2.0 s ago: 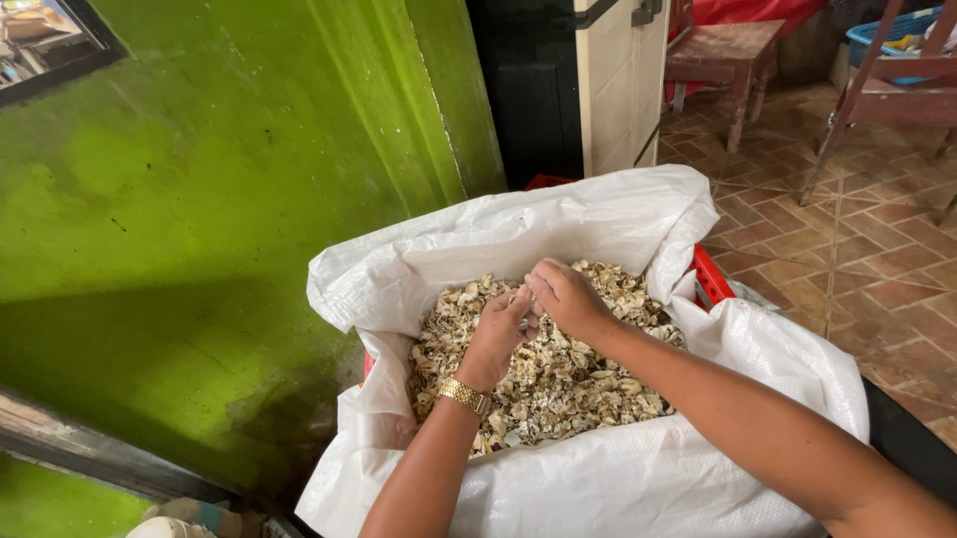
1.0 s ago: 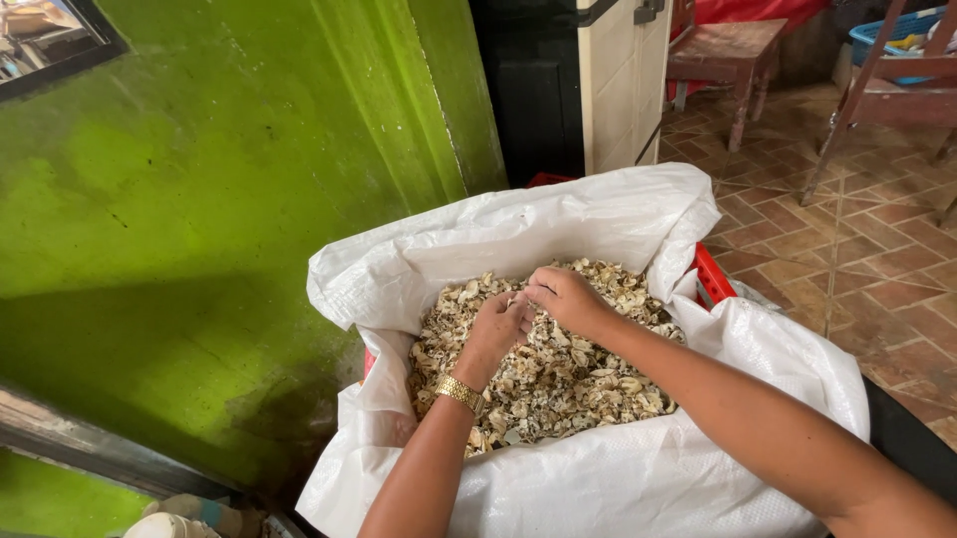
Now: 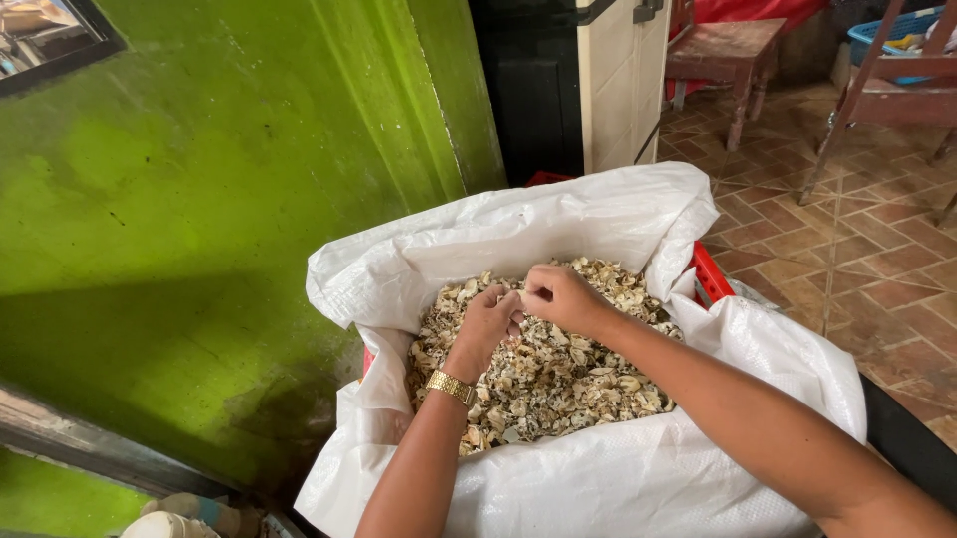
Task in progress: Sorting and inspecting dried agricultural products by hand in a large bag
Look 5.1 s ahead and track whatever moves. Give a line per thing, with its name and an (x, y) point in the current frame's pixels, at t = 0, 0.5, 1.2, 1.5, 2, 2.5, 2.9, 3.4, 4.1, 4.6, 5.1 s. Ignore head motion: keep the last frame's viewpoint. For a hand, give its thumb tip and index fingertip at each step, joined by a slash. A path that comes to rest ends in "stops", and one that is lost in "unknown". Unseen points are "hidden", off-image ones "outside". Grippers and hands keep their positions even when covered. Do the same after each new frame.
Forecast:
handful of dried beige pieces: hidden hidden hidden hidden hidden hidden (514, 412) (526, 311) (531, 293) (536, 313) (531, 296)
left hand: (521, 294)/(523, 307) (509, 297)/(515, 302) (513, 286)/(516, 322) (490, 296)/(498, 300) (504, 297)/(497, 310) (512, 307)/(508, 308) (512, 312)/(508, 314) (521, 318)/(511, 303) (542, 319)/(522, 299) (522, 322)/(517, 329) (517, 311)/(518, 314)
right hand: (526, 297)/(539, 302) (534, 303)/(531, 303) (537, 299)/(525, 294) (534, 353)/(524, 359) (577, 377)/(569, 368) (528, 445)/(489, 416) (542, 437)/(505, 430) (527, 309)/(524, 294) (538, 299)/(535, 279) (531, 307)/(524, 297) (538, 297)/(531, 297)

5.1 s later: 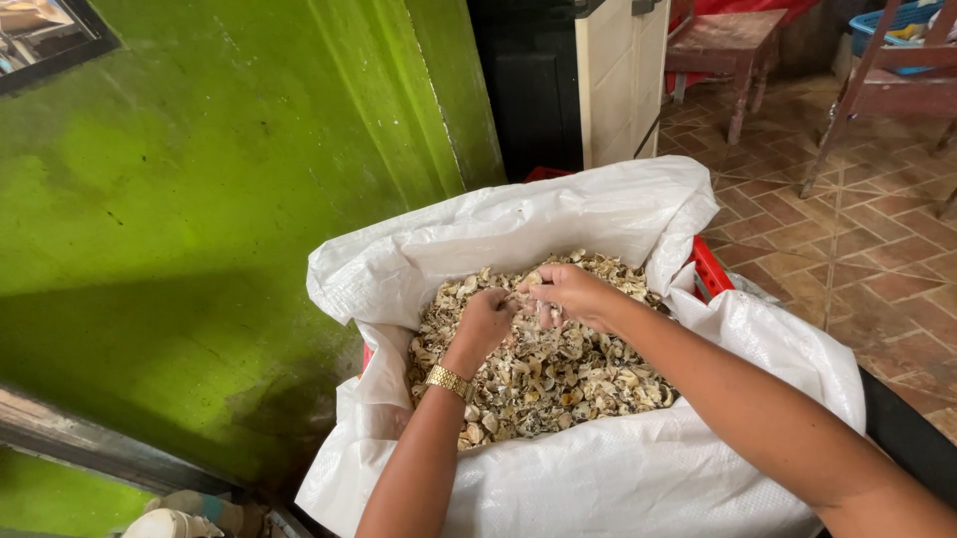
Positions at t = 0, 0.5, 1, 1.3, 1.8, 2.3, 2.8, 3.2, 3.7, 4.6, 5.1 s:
handful of dried beige pieces: hidden hidden hidden hidden hidden hidden hidden hidden hidden (554, 320) (562, 295)
left hand: (515, 307)/(516, 309) (484, 273)/(499, 291) (522, 287)/(522, 296) (511, 281)/(521, 310) (513, 284)/(521, 304) (510, 271)/(527, 300) (511, 271)/(527, 300) (514, 277)/(518, 291) (498, 280)/(496, 293) (533, 301)/(535, 306) (564, 326)/(548, 312)
right hand: (536, 292)/(529, 293) (531, 295)/(523, 296) (525, 286)/(521, 292) (510, 306)/(509, 283) (518, 302)/(514, 294) (513, 292)/(520, 291) (519, 282)/(527, 290) (522, 285)/(511, 272) (559, 320)/(573, 325) (589, 330)/(550, 303) (580, 319)/(579, 297)

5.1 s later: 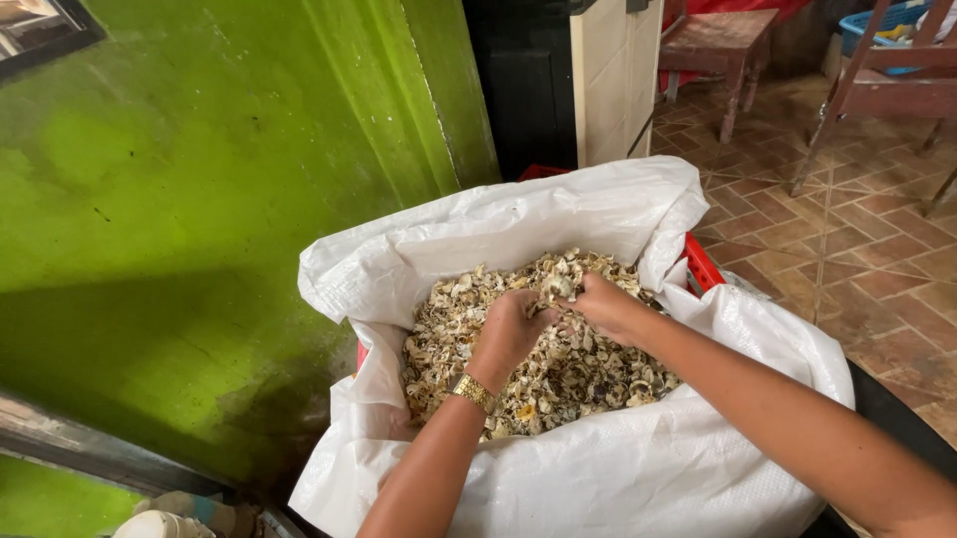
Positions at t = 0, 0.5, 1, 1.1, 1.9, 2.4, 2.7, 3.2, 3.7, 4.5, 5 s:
handful of dried beige pieces: (556, 290) (548, 294) (551, 289) (550, 288) (521, 272) (529, 283) (539, 280) (529, 282) (529, 286) (532, 279) (513, 280)
left hand: (558, 320)/(542, 307) (541, 321)/(533, 315) (527, 312)/(528, 321) (526, 315)/(527, 322) (513, 263)/(524, 281) (511, 288)/(506, 291) (513, 284)/(517, 293) (514, 288)/(517, 279) (512, 307)/(513, 309) (510, 296)/(517, 291) (497, 279)/(510, 284)
right hand: (574, 314)/(573, 292) (522, 314)/(526, 284) (541, 301)/(541, 281) (537, 280)/(532, 272) (517, 294)/(511, 284) (513, 282)/(516, 279) (525, 288)/(519, 283) (519, 277)/(519, 283) (522, 292)/(514, 294) (533, 268)/(543, 292) (526, 275)/(524, 276)

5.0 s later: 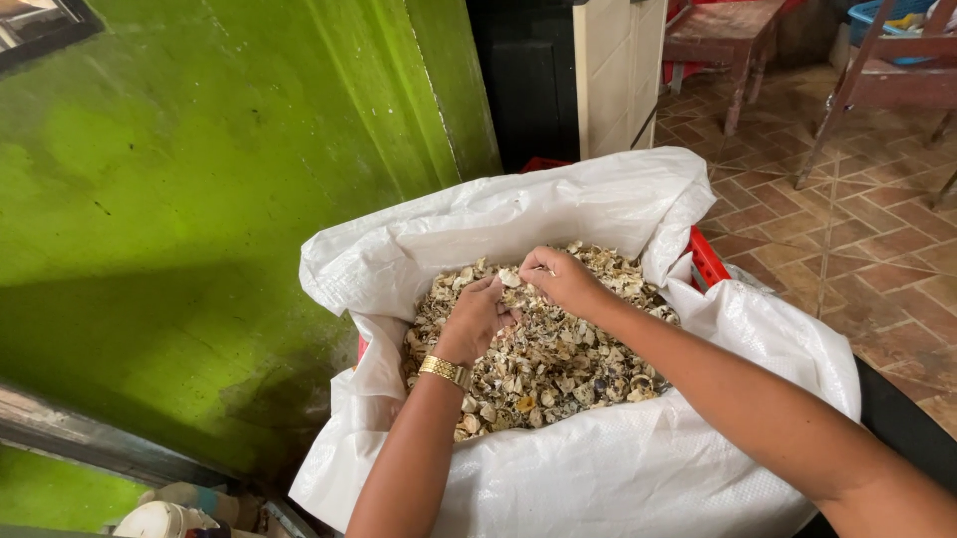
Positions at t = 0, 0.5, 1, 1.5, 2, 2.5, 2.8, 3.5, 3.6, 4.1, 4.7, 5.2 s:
handful of dried beige pieces: (513, 278) (512, 287) (499, 273) (505, 273) (532, 267) (527, 277) (524, 282) (529, 282) (531, 279) (529, 281) hidden hidden
left hand: (497, 277)/(510, 282) (514, 298)/(511, 277) (501, 270)/(510, 295) (491, 258)/(540, 293) (512, 290)/(519, 282) (509, 277)/(517, 282) (511, 275)/(516, 292) (506, 277)/(512, 278) (522, 285)/(521, 283) (544, 298)/(528, 283) (505, 278)/(498, 308) (501, 289)/(504, 289)
right hand: (526, 273)/(524, 274) (519, 274)/(521, 278) (512, 286)/(512, 272) (517, 278)/(537, 287) (538, 272)/(529, 260) (532, 270)/(528, 273) (529, 285)/(525, 284) (536, 299)/(519, 276) (541, 289)/(528, 272) (539, 272)/(531, 272) (566, 373)/(579, 371) (571, 399)/(557, 373)

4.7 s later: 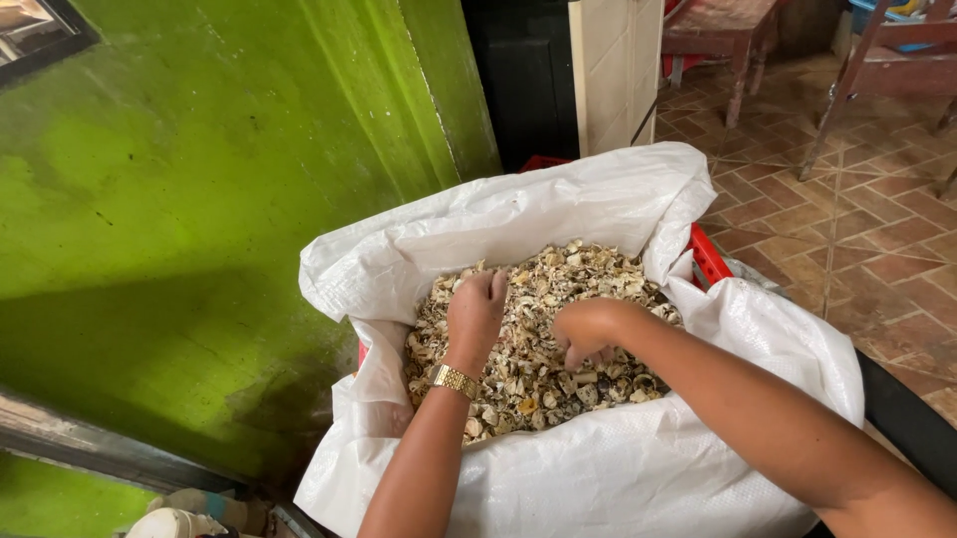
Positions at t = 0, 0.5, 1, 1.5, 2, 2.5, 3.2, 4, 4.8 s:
handful of dried beige pieces: hidden (577, 393) (542, 271) (532, 272) (527, 270) stops
left hand: (505, 277)/(498, 307) (501, 288)/(504, 288) (553, 307)/(533, 278) (519, 276)/(521, 272) (529, 273)/(527, 272) (508, 268)/(519, 291) (528, 272)/(538, 302) (505, 269)/(518, 288) (507, 267)/(519, 265)
right hand: (567, 371)/(581, 368) (573, 397)/(559, 371) (537, 276)/(530, 271) (511, 286)/(509, 263) (521, 269)/(520, 266) (516, 271)/(520, 276) (526, 260)/(528, 274) (524, 272)/(518, 270) (534, 263)/(522, 262)

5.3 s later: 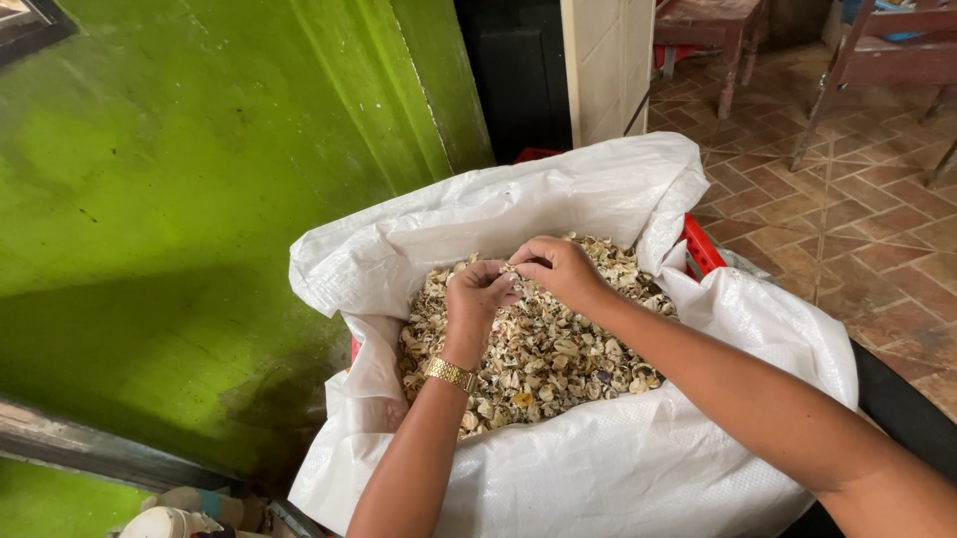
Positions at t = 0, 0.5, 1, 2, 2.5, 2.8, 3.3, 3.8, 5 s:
left hand: (511, 275)/(509, 266) (506, 269)/(513, 269) (510, 268)/(509, 271) (500, 259)/(519, 284) (497, 257)/(511, 292) (506, 257)/(525, 293) (504, 259)/(518, 282) (507, 256)/(518, 291) (532, 347)/(535, 340)
right hand: (519, 266)/(513, 259) (518, 268)/(517, 262) (512, 274)/(507, 258) (511, 268)/(510, 262) (505, 265)/(510, 262) (516, 264)/(527, 273) (519, 265)/(516, 264) (516, 256)/(534, 280) (569, 347)/(586, 347)

